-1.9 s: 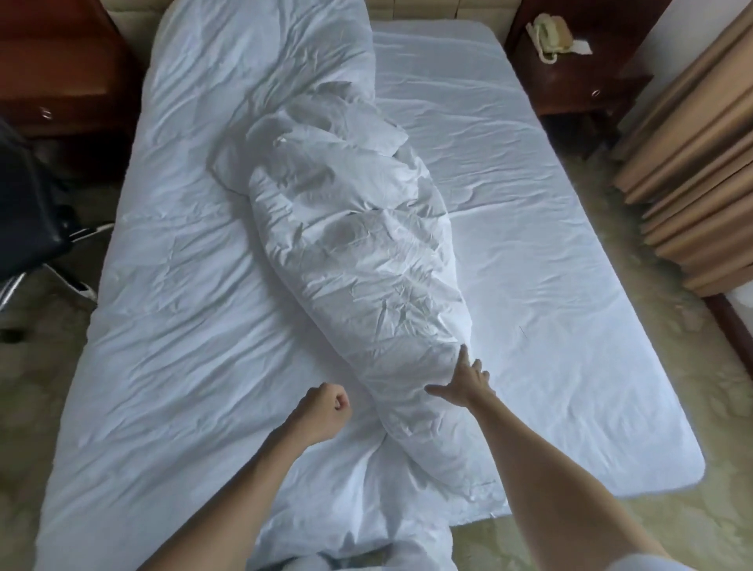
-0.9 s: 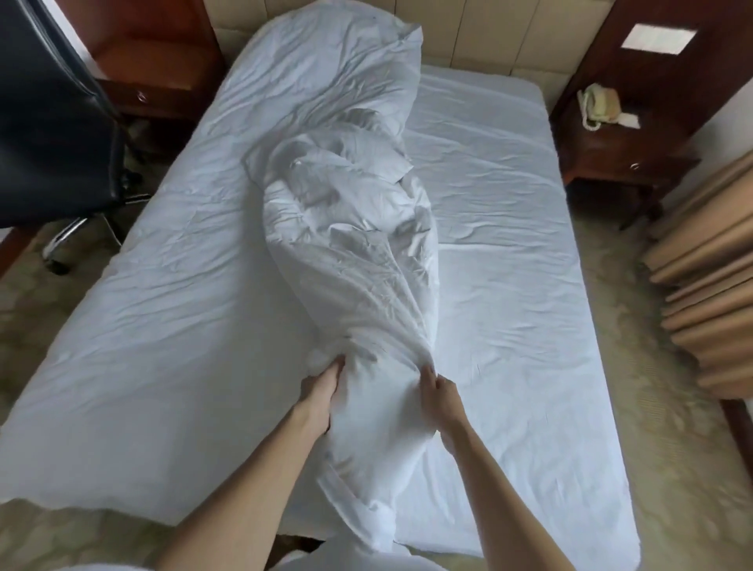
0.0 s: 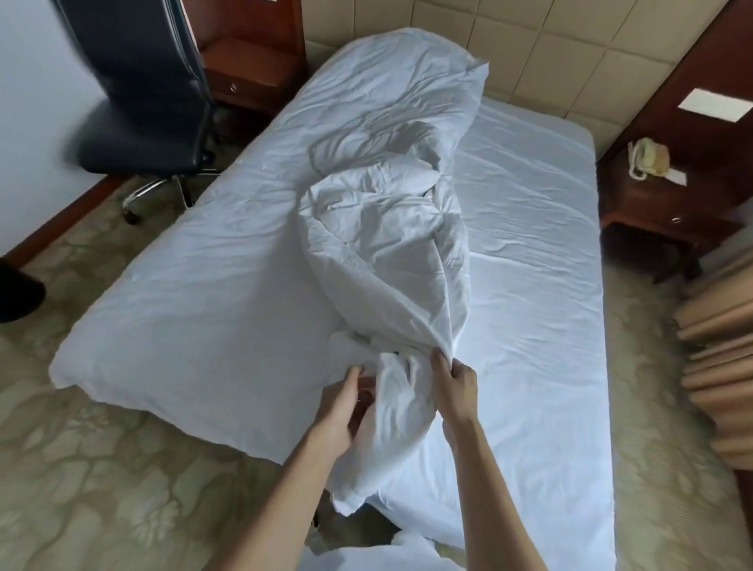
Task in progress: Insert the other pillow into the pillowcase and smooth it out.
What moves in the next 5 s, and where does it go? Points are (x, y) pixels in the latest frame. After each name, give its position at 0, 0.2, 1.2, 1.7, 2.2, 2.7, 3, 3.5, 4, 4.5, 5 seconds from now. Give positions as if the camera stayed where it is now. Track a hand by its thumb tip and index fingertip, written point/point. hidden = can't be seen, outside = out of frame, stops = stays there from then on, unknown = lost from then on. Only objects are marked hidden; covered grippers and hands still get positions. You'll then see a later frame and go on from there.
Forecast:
white duvet: (329, 235) (359, 240) (457, 332) (553, 369) (588, 355) (693, 379) outside outside (367, 265) stops
left hand: (369, 365)/(382, 384) (392, 366)/(394, 399) outside outside/(598, 570) outside/(710, 515) outside outside outside outside outside outside
right hand: (435, 354)/(444, 382) (479, 367)/(496, 395) (549, 490)/(549, 502) (745, 536)/outside outside outside outside outside outside outside outside

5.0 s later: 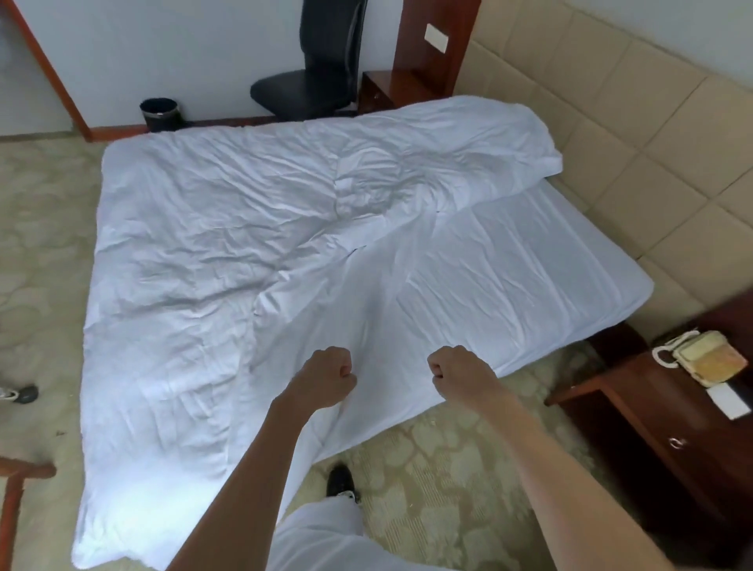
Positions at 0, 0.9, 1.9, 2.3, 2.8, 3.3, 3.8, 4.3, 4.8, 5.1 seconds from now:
white duvet: (300, 230) (300, 230) (300, 230) (313, 227) (330, 225) (348, 223) (346, 234) (373, 244) (385, 249) (408, 242)
left hand: (345, 376)/(339, 377) (363, 248)/(360, 246) (333, 240)/(335, 239) (350, 251)/(349, 256) (394, 243)/(376, 240) (443, 264)/(416, 273) (476, 269)/(482, 269) (559, 278)/(544, 286) (578, 296)/(572, 299) (621, 315)/(617, 319)
right hand: (450, 372)/(448, 377) (429, 243)/(434, 239) (365, 229)/(355, 217) (389, 228)/(382, 231) (439, 212)/(428, 213) (502, 213)/(496, 214) (461, 249)/(459, 282) (550, 283)/(553, 307) (566, 256)/(552, 254) (598, 290)/(605, 293)

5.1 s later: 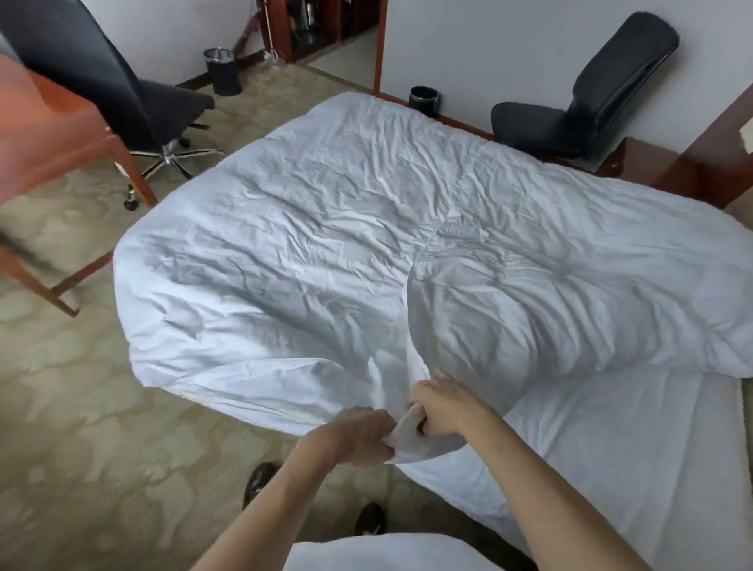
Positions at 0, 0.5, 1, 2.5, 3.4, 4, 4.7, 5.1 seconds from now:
white duvet: (406, 259) (419, 280) (398, 283) (386, 278) (379, 288) (398, 306) (502, 319) (530, 321)
left hand: (384, 446)/(383, 448) (394, 496)/(381, 471) (390, 446)/(374, 419) (399, 474)/(392, 437) (378, 515)/(385, 524) (472, 477)/(461, 496) (617, 536)/(657, 507) outside
right hand: (429, 418)/(424, 424) (424, 469)/(369, 416) (416, 453)/(419, 453) (433, 437)/(438, 429) (478, 468)/(474, 454) (531, 528)/(522, 514) (685, 518)/(675, 520) (688, 567)/(681, 567)

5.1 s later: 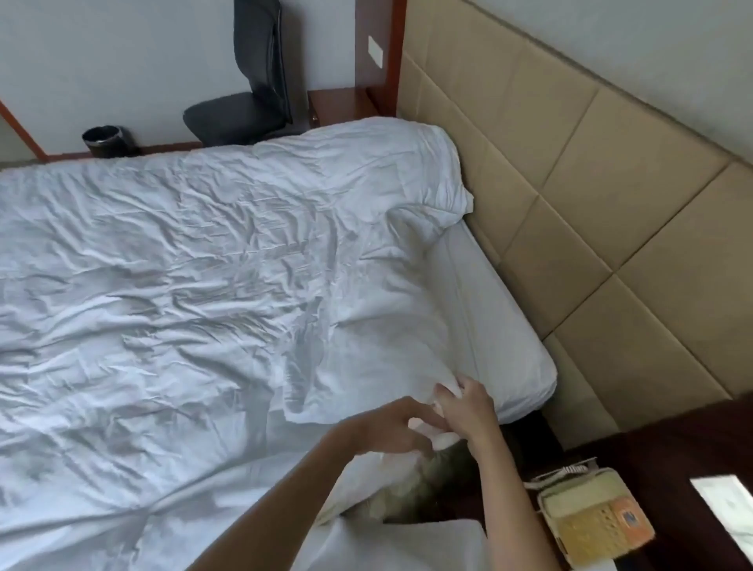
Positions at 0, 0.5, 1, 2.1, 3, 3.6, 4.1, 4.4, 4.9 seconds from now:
white duvet: (206, 312) (233, 277) (232, 262) (253, 262) (266, 248) (415, 273) (547, 324) (499, 311) (381, 311)
left hand: (430, 449)/(453, 435) (362, 349)/(363, 378) (414, 336)/(429, 316) (388, 323)/(394, 324) (425, 303)/(436, 311) (623, 357)/(575, 323) outside/(727, 438) (681, 412)/(677, 420) (562, 371)/(568, 381)
right hand: (435, 384)/(436, 387) (418, 357)/(421, 373) (424, 313)/(417, 331) (447, 334)/(449, 372) (469, 291)/(474, 292) (643, 413)/(643, 415) outside (745, 456)/(727, 467) (654, 361)/(636, 359)

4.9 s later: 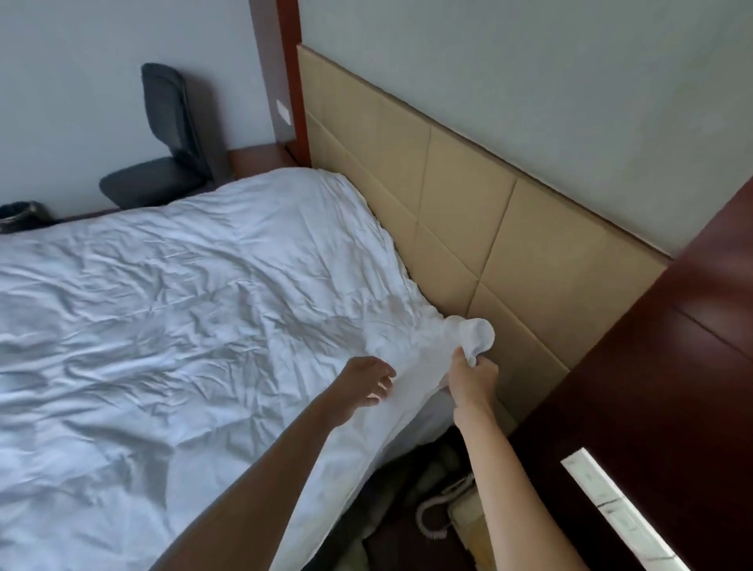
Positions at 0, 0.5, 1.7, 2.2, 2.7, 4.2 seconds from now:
white duvet: (200, 341) (139, 367) (149, 288) (163, 252) (231, 204) (170, 266)
left hand: (387, 372)/(392, 380) (325, 365)/(343, 413) (240, 331)/(239, 336) (236, 261)/(232, 258) (257, 199)/(258, 196) (174, 323)/(180, 326)
right hand: (459, 350)/(449, 350) (424, 305)/(421, 298) (402, 247)/(397, 240) (408, 216)/(413, 215) (413, 176)/(411, 175) (291, 273)/(293, 265)

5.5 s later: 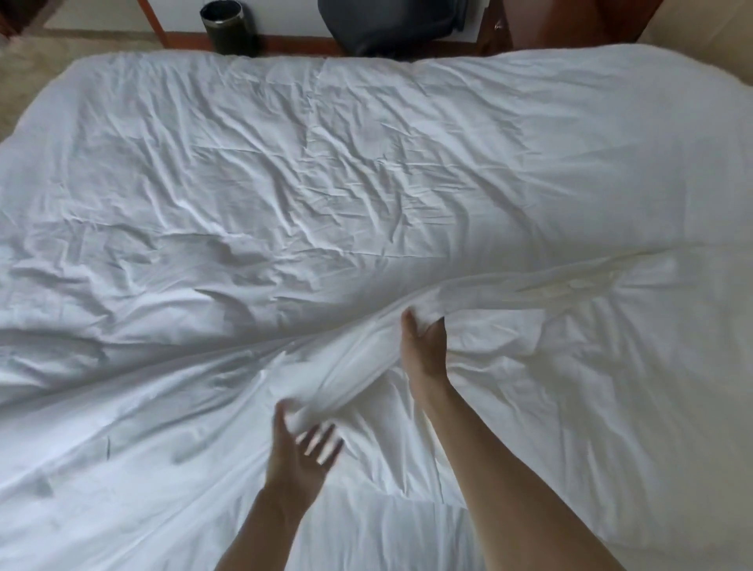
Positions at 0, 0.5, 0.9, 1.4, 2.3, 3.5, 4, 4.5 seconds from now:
white duvet: (353, 277) (291, 230) (284, 240) (311, 254) (311, 254) outside outside outside
left hand: (295, 398)/(319, 413) (201, 276)/(195, 265) (233, 297)/(239, 293) (150, 417)/(161, 418) outside outside outside outside
right hand: (406, 309)/(423, 306) (387, 210)/(389, 216) (348, 263)/(348, 262) (269, 368)/(262, 375) (27, 518)/(75, 502) outside outside outside

